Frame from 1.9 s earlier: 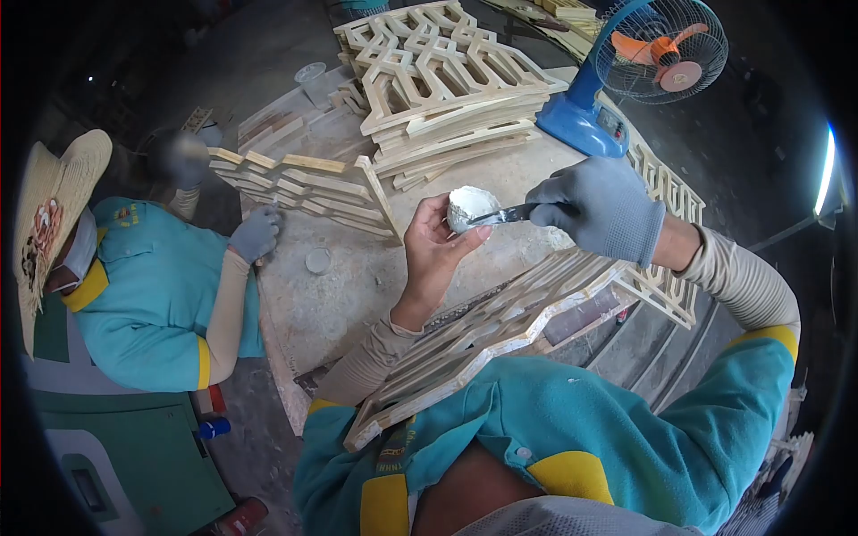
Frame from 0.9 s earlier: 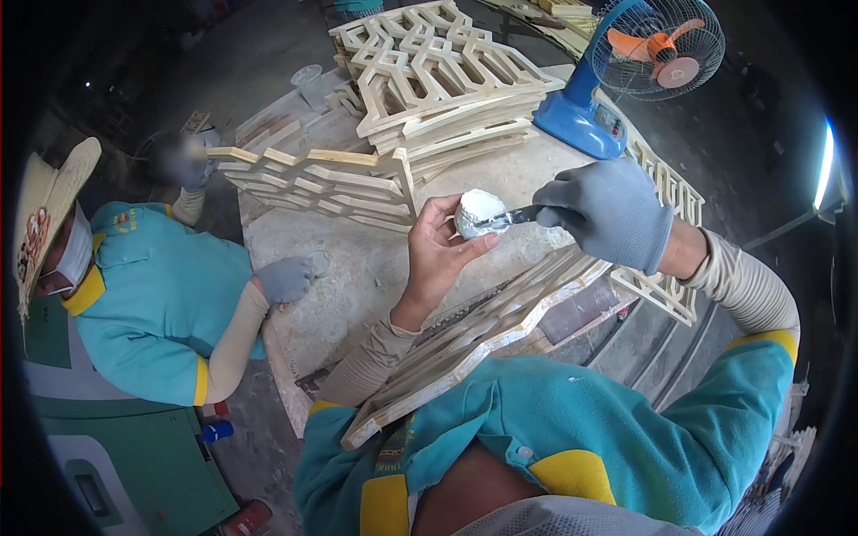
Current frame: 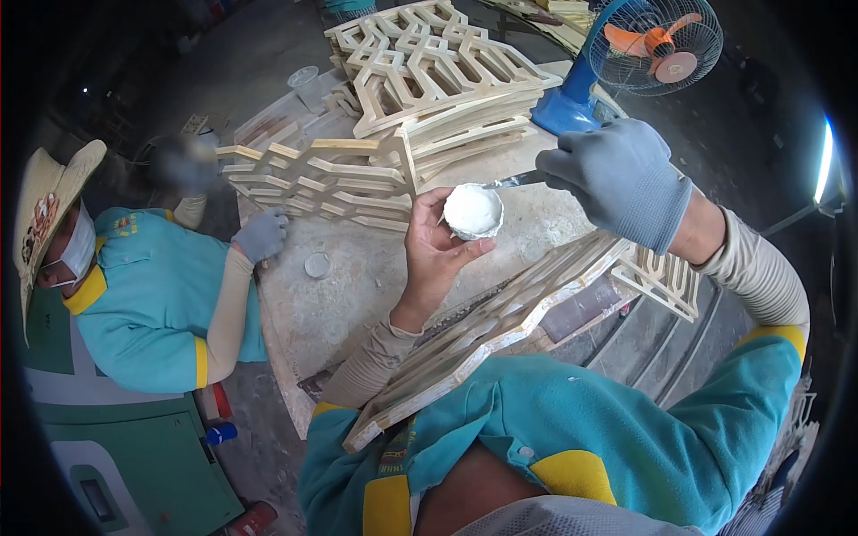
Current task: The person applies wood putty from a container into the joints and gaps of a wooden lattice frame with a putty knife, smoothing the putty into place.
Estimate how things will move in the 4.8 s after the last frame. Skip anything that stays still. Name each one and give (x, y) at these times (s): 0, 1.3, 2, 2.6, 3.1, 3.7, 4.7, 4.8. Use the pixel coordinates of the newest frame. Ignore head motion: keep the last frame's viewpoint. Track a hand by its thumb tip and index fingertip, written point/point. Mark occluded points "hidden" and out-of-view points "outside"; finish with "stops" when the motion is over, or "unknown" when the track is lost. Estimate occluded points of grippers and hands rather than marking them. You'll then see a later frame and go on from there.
small round cup of white putty: (473, 212) (481, 217) (475, 220) (484, 228) (484, 224) (480, 219) (470, 213) (473, 215)
narrow metal putty knife: (526, 178) (493, 196) hidden hidden hidden (502, 196) (488, 211) (487, 212)
left hand: (493, 242)/(454, 189) (498, 246)/(467, 202) (500, 245)/(462, 205) (504, 249)/(471, 206) (498, 248)/(469, 208) (495, 247)/(467, 206) (487, 233)/(452, 197) (487, 236)/(453, 200)
right hand: (567, 183)/(562, 172) (542, 187)/(538, 179) (530, 214)/(522, 208) (516, 205)/(518, 199) (511, 199)/(513, 191) (535, 178)/(533, 175) (527, 194)/(529, 190) (531, 201)/(533, 197)

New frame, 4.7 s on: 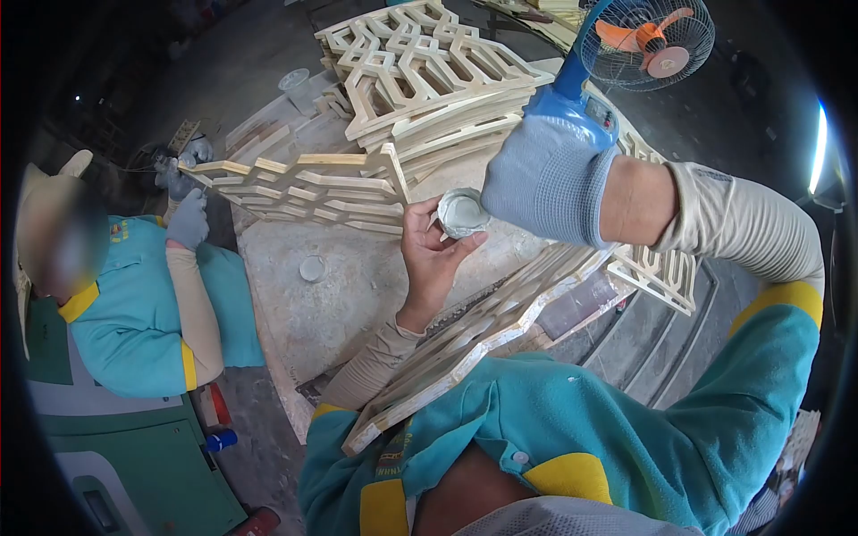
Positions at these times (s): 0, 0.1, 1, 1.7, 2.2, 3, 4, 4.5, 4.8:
small round cup of white putty: (464, 213) (467, 214) (459, 217) (447, 214) (456, 218) (443, 212) (460, 220) stops
narrow metal putty knife: (483, 210) (481, 212) (495, 204) (489, 198) (507, 191) (502, 190) (502, 200) (522, 190) (525, 183)
left hand: (481, 233)/(445, 197) (482, 235)/(446, 200) (480, 245)/(447, 199) (468, 242)/(435, 199) (474, 242)/(438, 199) (465, 239)/(430, 200) (479, 245)/(443, 201) stops
right hand: (522, 192)/(524, 188) (526, 199)/(528, 195) (526, 203)/(514, 197) (558, 192)/(505, 195) (537, 192)/(522, 187) (553, 187)/(512, 179) (527, 192)/(528, 202) (553, 182)/(544, 189) (541, 175)/(506, 165)

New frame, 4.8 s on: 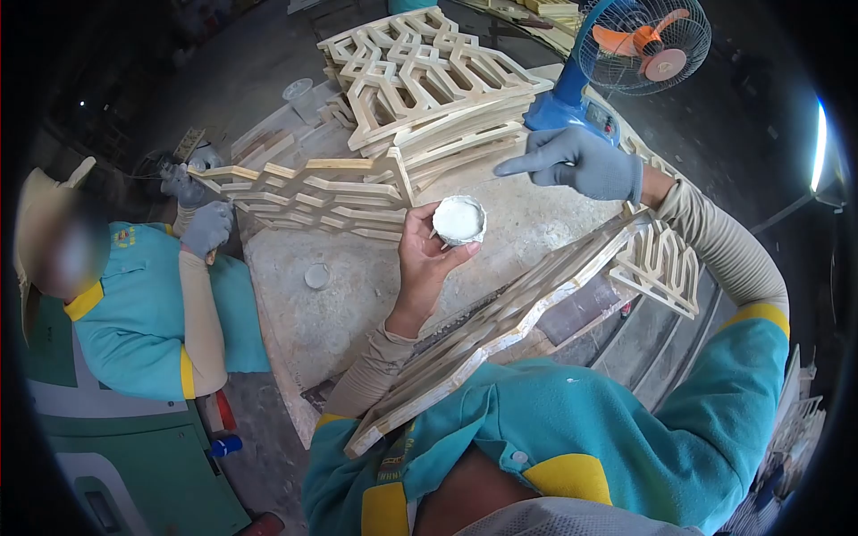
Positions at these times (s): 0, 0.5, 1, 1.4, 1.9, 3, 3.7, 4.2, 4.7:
small round cup of white putty: (459, 221) (450, 219) (460, 224) (447, 219) (452, 225) (461, 226) (462, 262) stops
narrow metal putty knife: (525, 189) (530, 179) (498, 200) (522, 178) (506, 191) (507, 196) (511, 142) (715, 163) (600, 322)
left hand: (475, 246)/(446, 204) (467, 244)/(437, 205) (478, 250)/(445, 208) (467, 244)/(432, 205) (471, 250)/(438, 208) (476, 251)/(447, 209) (460, 279)/(454, 245) (347, 328)/(355, 335) (361, 416)/(355, 410)
right hand: (539, 180)/(505, 171) (567, 180)/(537, 171) (520, 194)/(529, 209) (539, 176)/(550, 189) (526, 188)/(541, 198) (526, 188)/(543, 197) (532, 159)/(533, 162) (709, 182)/(698, 170) (610, 343)/(606, 319)

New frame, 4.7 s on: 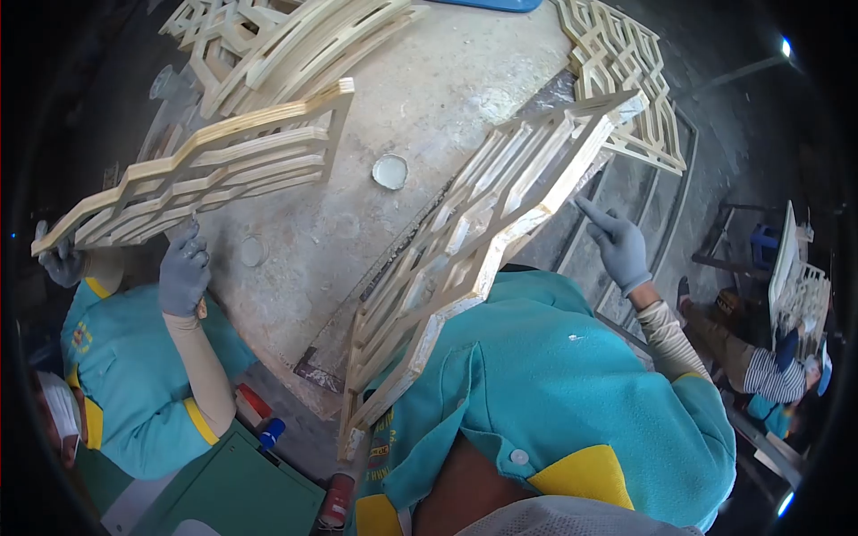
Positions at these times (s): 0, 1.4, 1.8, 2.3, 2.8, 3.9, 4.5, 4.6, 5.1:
narrow metal putty knife: (576, 202) (570, 235) (660, 100) (656, 62) (648, 22) (662, 43) (529, 111) (509, 123) (383, 165)
curved wooden lattice frame: (463, 248) (459, 235) (460, 234) (420, 264) (422, 224) (427, 221) (435, 372) (425, 368) (380, 369)
left hand: (355, 373)/(348, 367) (540, 247)/(537, 210) (492, 253)/(487, 222) (307, 427)/(311, 429) unknown
right hand: (595, 226)/(584, 198) (574, 247)/(577, 260) (676, 106)/(648, 89) (612, 66)/(577, 67) (603, 39)/(575, 40) (630, 50)/(596, 40) (578, 120)/(571, 107) (498, 160)/(494, 132) (394, 174)/(402, 144)

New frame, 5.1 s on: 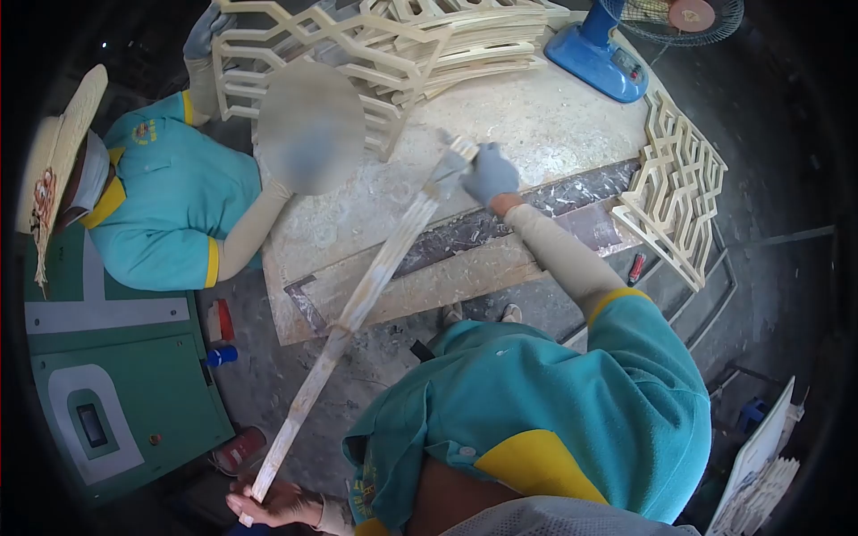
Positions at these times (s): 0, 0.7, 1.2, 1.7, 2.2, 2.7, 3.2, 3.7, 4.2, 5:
narrow metal putty knife: (456, 159) (584, 153) (570, 158) (566, 160) (530, 198) (450, 272) (393, 279) (385, 277) (378, 274) (384, 270)
curved wooden lattice frame: (369, 288) (401, 228) (410, 223) (408, 223) (359, 244) (328, 259) (321, 263) (338, 261) (355, 254) (364, 251)
left hand: (234, 500)/(232, 487) (249, 356)/(269, 366) (252, 350)/(274, 365) (249, 346)/(270, 367) (242, 329)/(256, 336) (243, 314)/(253, 317) (245, 323)/(253, 322) (248, 325)/(257, 324) (250, 330)/(251, 323) (251, 337)/(256, 328)
right hand: (460, 170)/(478, 153) (594, 155)/(599, 160) (582, 161)/(584, 161) (573, 164)/(578, 163) (540, 215)/(536, 209) (459, 288)/(451, 272) (414, 301)/(400, 278) (408, 296)/(387, 275) stops

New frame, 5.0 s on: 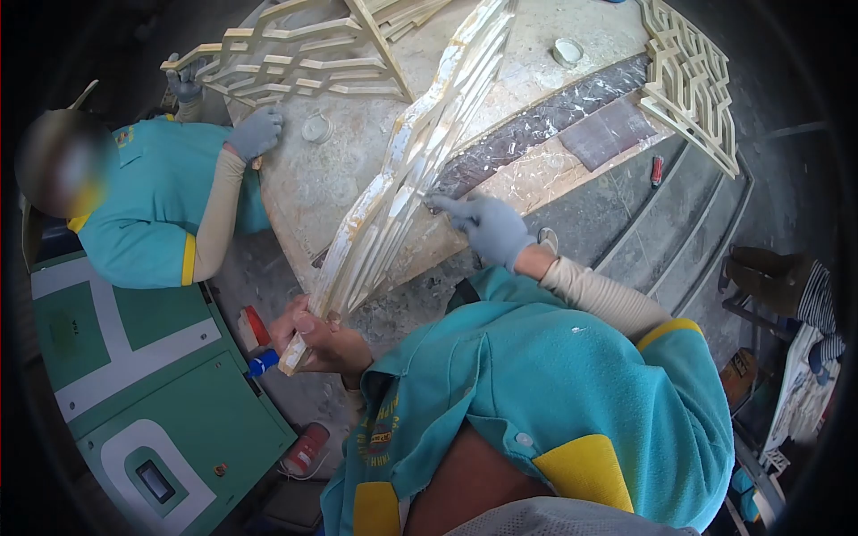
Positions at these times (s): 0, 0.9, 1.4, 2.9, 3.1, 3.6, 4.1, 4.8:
narrow metal putty knife: (429, 201) (441, 210) (446, 210) (472, 143) (477, 136) (476, 135) (468, 154) (492, 115)
curved wooden lattice frame: (409, 174) (394, 163) (384, 165) (432, 145) stops
left hand: (294, 319)/(296, 307) (266, 298)/(274, 295) (259, 281)/(276, 291) (284, 331)/(295, 329) (280, 323)/(293, 330) (274, 317)/(290, 324) (279, 318)/(293, 323) (279, 317)/(295, 317)
right hand: (460, 223)/(433, 206) (459, 225)/(448, 210) (458, 226)/(449, 224) (500, 165)/(474, 144) (501, 160)/(473, 140) (504, 157)/(480, 136) (496, 163)/(471, 146) (514, 127)/(498, 110)

